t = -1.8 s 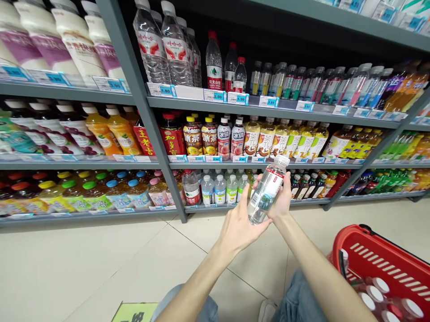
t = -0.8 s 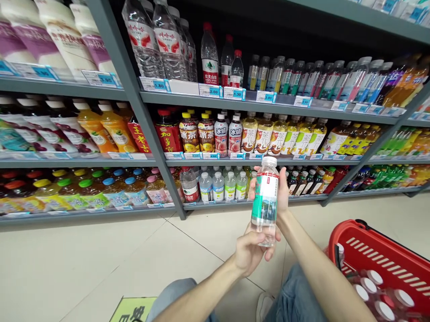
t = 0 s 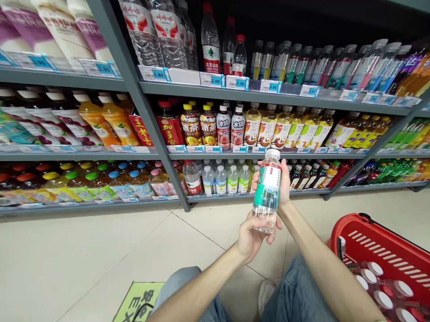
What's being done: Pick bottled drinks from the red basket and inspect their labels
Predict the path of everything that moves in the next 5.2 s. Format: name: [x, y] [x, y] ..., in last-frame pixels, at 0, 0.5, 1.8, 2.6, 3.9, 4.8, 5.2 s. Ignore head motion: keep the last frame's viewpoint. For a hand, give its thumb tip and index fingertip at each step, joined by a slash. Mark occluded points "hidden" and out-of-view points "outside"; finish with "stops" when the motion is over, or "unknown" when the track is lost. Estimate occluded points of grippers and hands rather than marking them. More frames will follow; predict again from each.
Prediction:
clear soda water bottle with green and white label: [268, 191] [271, 192] [267, 186] [264, 188] [264, 191] [266, 194] [260, 195]
left hand: [266, 221]/[274, 219] [274, 228]/[277, 214] [272, 213]/[255, 182] [268, 209]/[256, 184] [269, 216]/[258, 184] [275, 216]/[269, 202] [272, 208]/[262, 206]
right hand: [283, 157]/[260, 164] [284, 158]/[259, 162] [280, 162]/[263, 164] [274, 162]/[256, 167] [271, 163]/[256, 173] [276, 164]/[261, 166] [256, 167]/[255, 171]

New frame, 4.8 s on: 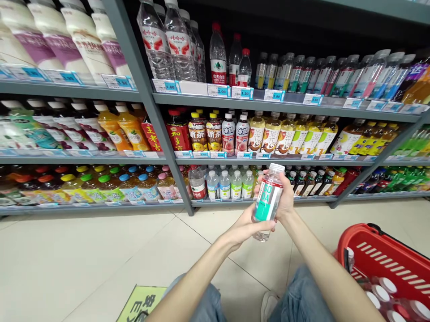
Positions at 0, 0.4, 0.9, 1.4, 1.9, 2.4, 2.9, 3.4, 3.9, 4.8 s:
left hand: [278, 224]/[272, 209] [275, 215]/[265, 212] [275, 218]/[265, 214] [274, 225]/[265, 215] [276, 221]/[267, 212] [268, 236]/[265, 212] [274, 224]/[266, 213] [272, 219]/[256, 213] [272, 216]/[261, 203] unknown
right hand: [279, 171]/[264, 173] [260, 174]/[259, 177] [258, 176]/[259, 179] [258, 176]/[259, 179] [258, 177]/[259, 179] [258, 177]/[258, 179] [257, 177]/[259, 179] [257, 177]/[260, 177] [269, 173]/[267, 175] [262, 179]/[256, 181]

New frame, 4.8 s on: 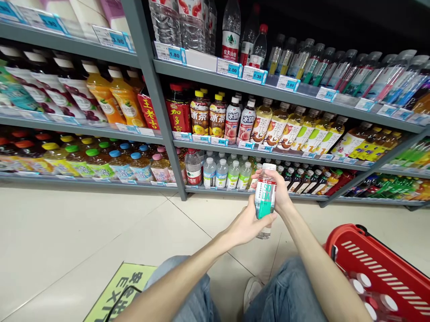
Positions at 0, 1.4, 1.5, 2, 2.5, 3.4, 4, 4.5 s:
clear soda water bottle with green and white label: [265, 199] [262, 199] [264, 198] [270, 205] [262, 200] [264, 199] [269, 191] [273, 188]
right hand: [265, 171]/[258, 172] [264, 170]/[259, 173] [269, 169]/[259, 171] [275, 167]/[263, 176] [267, 168]/[260, 175] [266, 170]/[258, 176] [278, 165]/[270, 172] [291, 164]/[283, 170]

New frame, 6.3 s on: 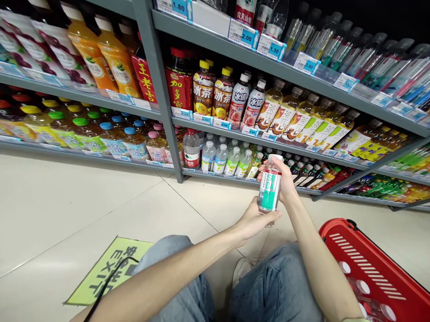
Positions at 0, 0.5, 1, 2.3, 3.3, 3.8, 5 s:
clear soda water bottle with green and white label: [270, 189] [270, 189] [269, 186] [271, 188] [271, 183] [270, 184] [279, 188]
left hand: [281, 212]/[270, 205] [281, 214]/[270, 205] [277, 214]/[264, 198] [251, 195]/[271, 217] [266, 195]/[263, 194] [267, 193]/[262, 193] [284, 221]/[277, 203]
right hand: [273, 157]/[265, 163] [273, 157]/[266, 163] [276, 155]/[269, 161] [283, 158]/[275, 160] [287, 155]/[278, 159] [286, 156]/[277, 160] [292, 162]/[281, 156]

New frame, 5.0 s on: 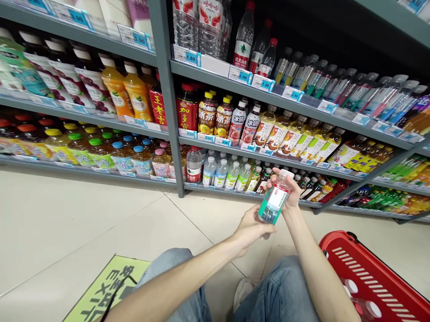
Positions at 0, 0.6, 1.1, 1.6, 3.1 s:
clear soda water bottle with green and white label: [275, 199] [260, 202] [271, 195] [268, 193] [268, 198]
left hand: [281, 231]/[274, 214] [271, 226]/[261, 212] [269, 219]/[266, 199] [269, 220]/[259, 197] [254, 199]/[266, 206]
right hand: [285, 176]/[276, 171] [259, 176]/[260, 174] [279, 171]/[278, 173] [277, 171]/[274, 170] [287, 167]/[281, 166]

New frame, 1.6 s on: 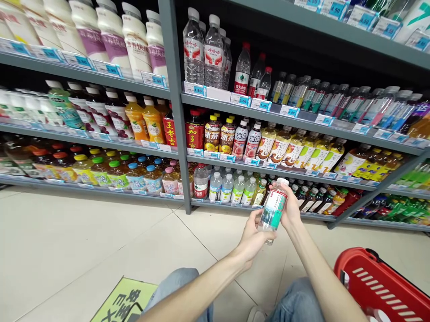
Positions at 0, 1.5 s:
left hand: [277, 236]/[265, 211] [261, 214]/[273, 220]
right hand: [281, 184]/[278, 183] [291, 180]/[285, 179]

